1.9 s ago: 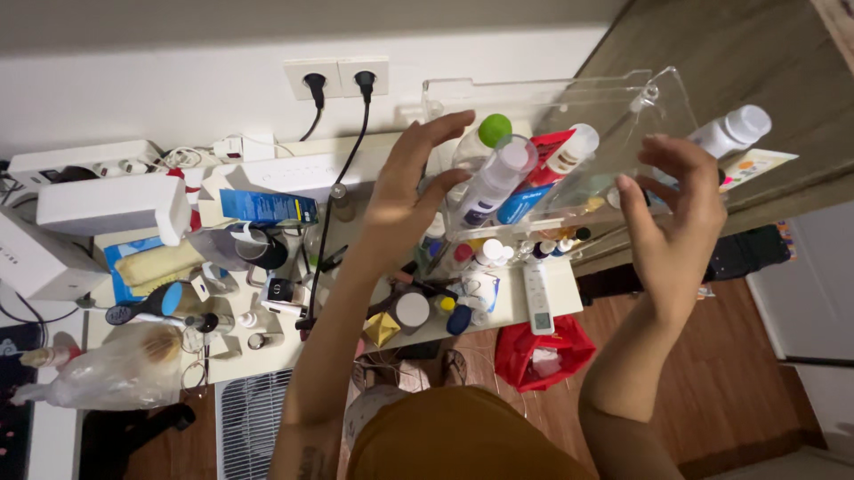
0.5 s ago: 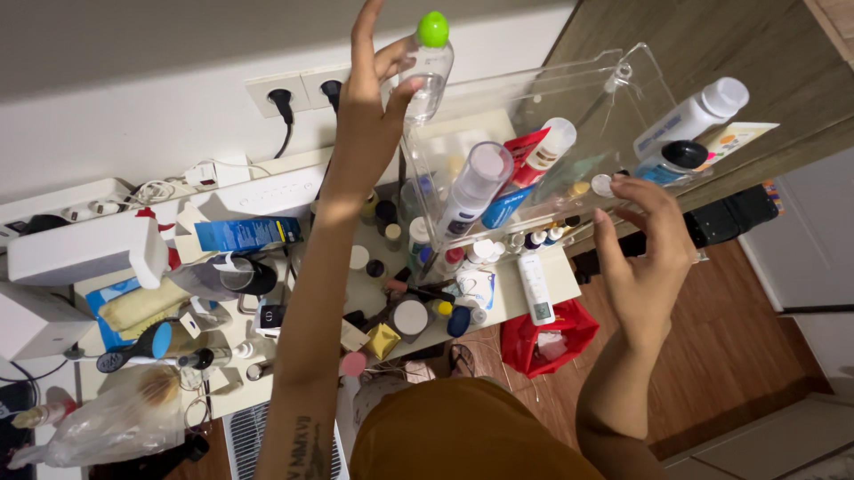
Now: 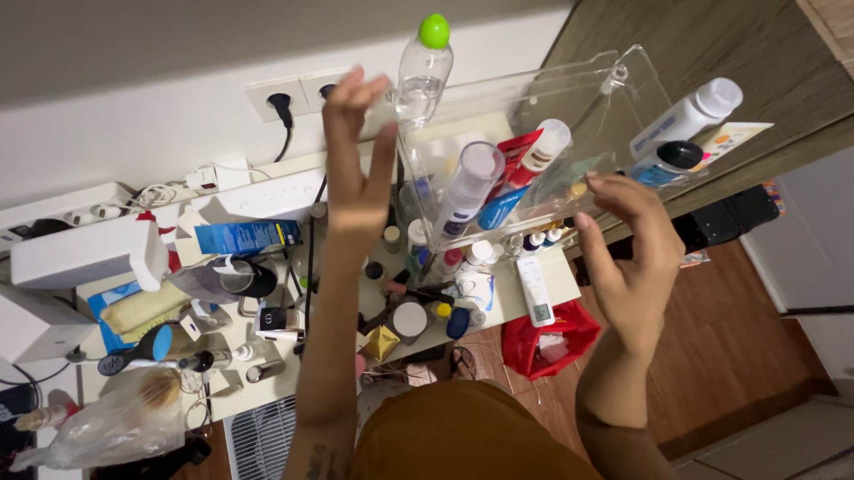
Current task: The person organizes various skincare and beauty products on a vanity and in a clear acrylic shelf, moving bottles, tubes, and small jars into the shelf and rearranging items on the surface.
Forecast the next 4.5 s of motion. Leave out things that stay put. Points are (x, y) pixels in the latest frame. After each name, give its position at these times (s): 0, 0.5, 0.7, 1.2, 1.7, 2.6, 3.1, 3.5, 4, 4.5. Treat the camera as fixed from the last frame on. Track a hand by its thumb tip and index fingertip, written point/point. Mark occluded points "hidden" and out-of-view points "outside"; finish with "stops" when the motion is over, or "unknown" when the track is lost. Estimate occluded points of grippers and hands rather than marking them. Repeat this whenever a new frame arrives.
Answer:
white pump bottle with clear cap: (467, 192) (470, 172) (453, 123) (419, 91) (425, 77) (433, 82) stops
red Pure Paw Paw tube: (515, 153) (509, 155) (487, 101) (455, 96) (447, 131) (437, 127) stops
small blue tube: (499, 209) (499, 209) (499, 209) (499, 209) (499, 209) (499, 209) (453, 179) (444, 170) stops
white and red bottle with frosted cap: (538, 155) (538, 155) (538, 155) (538, 155) (538, 155) (538, 155) (538, 155) (538, 155) (538, 155) (462, 201)
left hand: (403, 130)/(368, 78) (478, 207)/(453, 156) (460, 152)/(439, 107) (429, 121)/(402, 70) (420, 132)/(395, 77) (424, 160)/(409, 132) (411, 190)/(404, 167) (415, 191)/(407, 170) stops
right hand: (580, 207)/(602, 178) (515, 127)/(525, 125) (506, 86)/(518, 83) (474, 67)/(473, 51) (464, 106)/(467, 93) (534, 201)/(522, 158) (471, 176)/(473, 158) (453, 167)/(451, 148) (545, 175)/(548, 108) (459, 213)/(476, 152)

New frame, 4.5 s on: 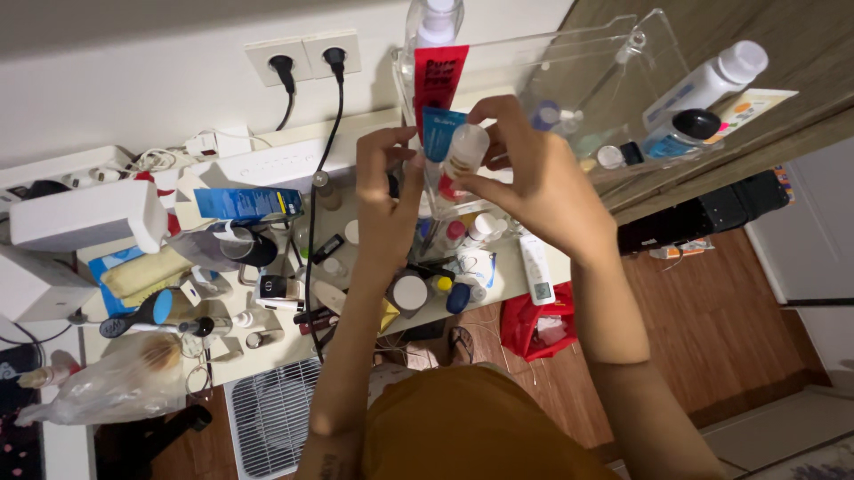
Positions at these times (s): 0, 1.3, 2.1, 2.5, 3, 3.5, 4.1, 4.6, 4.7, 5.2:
cream squeeze tube: (204, 283) (204, 283) hidden hidden (144, 280) (399, 295) (594, 229) (542, 80) (510, 68) (496, 94)
left hand: (422, 158)/(411, 134) (333, 319)/(329, 309) (127, 364)/(112, 355) (207, 289)/(191, 283) (164, 288)/(144, 271) (393, 299)/(383, 272) (506, 276)/(504, 247) (489, 282)/(492, 267) (481, 284)/(483, 271) (444, 288)/(448, 273)
right hand: (459, 179)/(479, 115) (427, 277)/(433, 271) (299, 335)/(285, 333) (310, 315)/(300, 312) (343, 311)/(335, 304) (415, 326)/(421, 286) (597, 242)/(598, 220) (547, 90)/(547, 81) (514, 73)/(517, 73) (502, 93)/(515, 101)

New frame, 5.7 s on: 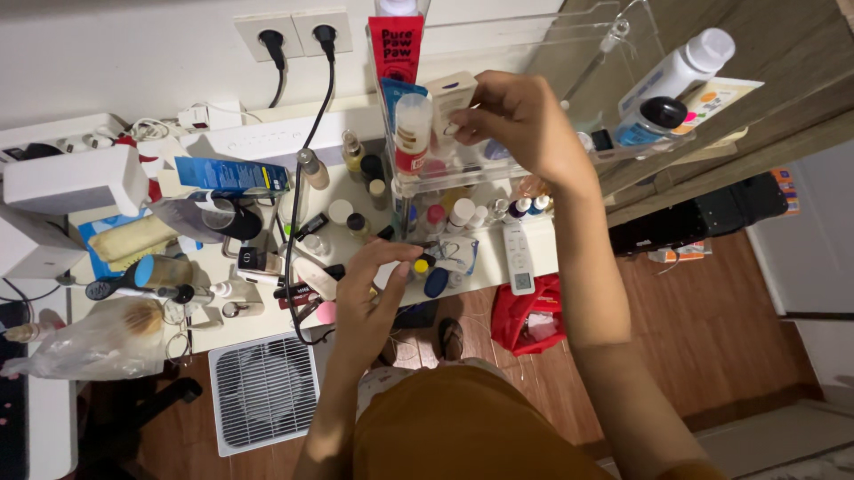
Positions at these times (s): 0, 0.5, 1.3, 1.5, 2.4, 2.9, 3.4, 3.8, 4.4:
tan bottle with light blue cap: (163, 273) (163, 273) (163, 273) (163, 273) (154, 261) (130, 242) (312, 291) (637, 220) (631, 166)
left hand: (407, 267)/(413, 254) (403, 262)/(410, 250) (384, 273)/(395, 265) (321, 290)/(339, 288) (129, 267)/(110, 257) (92, 252)/(70, 236) (281, 291)/(244, 245) (424, 288)/(402, 223) (410, 260)/(413, 234)
right hand: (460, 114)/(469, 121) (458, 124)/(464, 126) (518, 136)/(578, 57) (460, 208)/(473, 178) (237, 313)/(235, 297) (249, 306)/(247, 293) (379, 282)/(354, 251) (634, 246)/(649, 223) (615, 184)/(712, 124)

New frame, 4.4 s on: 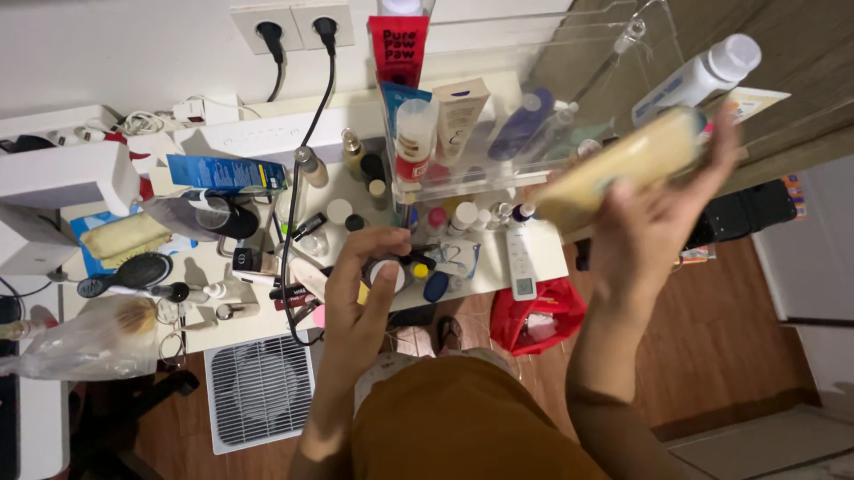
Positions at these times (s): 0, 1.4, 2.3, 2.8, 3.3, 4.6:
tan bottle with light blue cap: (624, 171) (463, 64) (470, 60) stops
dark spray bottle: (179, 292) (179, 292) (179, 292) (179, 292) (171, 291) (465, 270)
left hand: (396, 265)/(399, 238) (379, 256)/(387, 244) (225, 303)/(230, 286) (173, 319)/(147, 310) (180, 287)/(103, 281) (433, 271)/(396, 196)
right hand: (606, 191)/(708, 130) (489, 104)/(464, 48) (444, 231)/(437, 239) (270, 279)/(256, 270) (280, 287)/(266, 278) (468, 300)/(470, 243)

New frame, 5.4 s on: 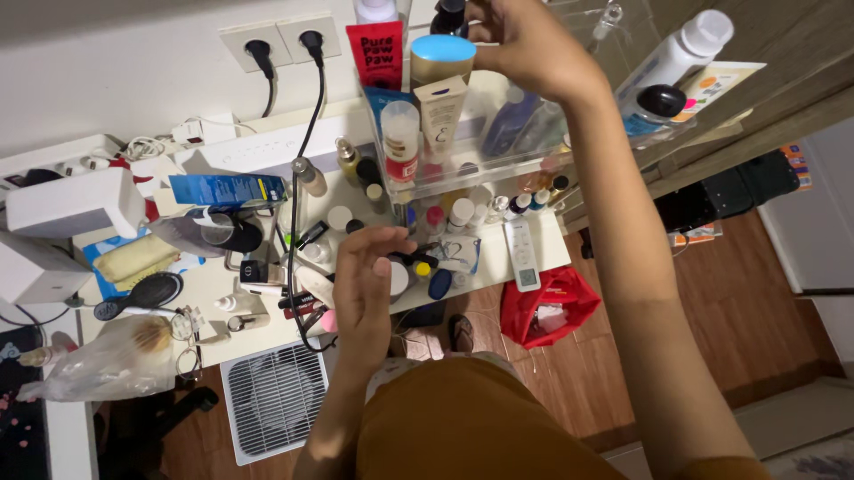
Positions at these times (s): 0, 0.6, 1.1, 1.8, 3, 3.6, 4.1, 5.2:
dark spray bottle: (450, 19) (432, 14) (413, 26) stops
slim black cosmetic stick: (311, 236) (311, 236) (311, 236) (311, 236) (305, 213) (410, 280) (453, 277) (466, 113)
left hand: (386, 260)/(392, 233) (368, 259)/(389, 238) (354, 263)/(372, 241) (273, 310)/(270, 304) (270, 307)/(264, 297) (399, 295)/(392, 268) (459, 291)/(450, 267) (408, 283)/(393, 258)
right hand: (458, 64)/(445, 19) (446, 70)/(426, 29) (514, 41)/outside (384, 256)/(386, 239) (317, 217)/(317, 214) (426, 292)/(412, 275) (483, 282)/(471, 251) (487, 108)/(477, 78)

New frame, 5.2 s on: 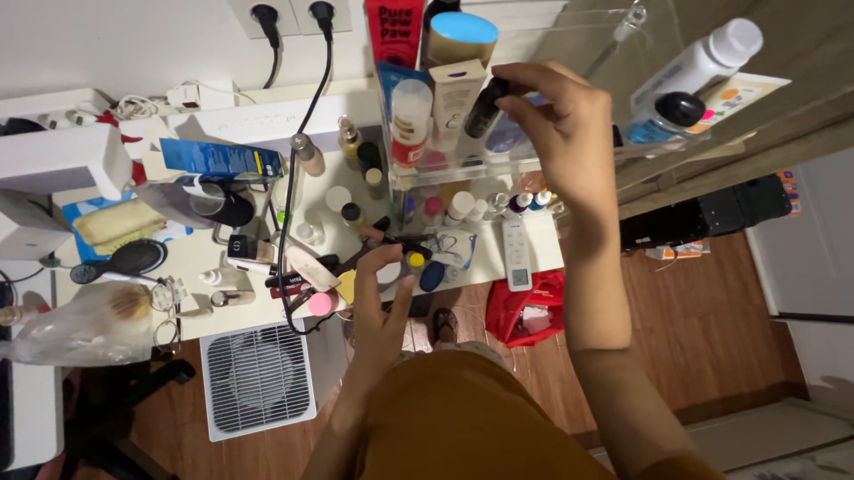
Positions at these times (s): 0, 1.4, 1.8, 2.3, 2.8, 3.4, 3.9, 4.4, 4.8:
left hand: (409, 278)/(396, 251) (398, 276)/(388, 253) (396, 278)/(389, 256) (354, 285)/(347, 266) (237, 307)/(222, 292) (185, 319)/(171, 306) (269, 327)/(260, 305) (273, 326)/(266, 308) (266, 321)/(254, 299)
right hand: (507, 105)/(500, 72) (489, 114)/(493, 77) (490, 119)/(492, 78) (477, 181)/(477, 168) (323, 245)/(305, 231) (302, 282)/(286, 263) (318, 298)/(308, 281) (331, 298)/(325, 289) (335, 283)/(324, 270)

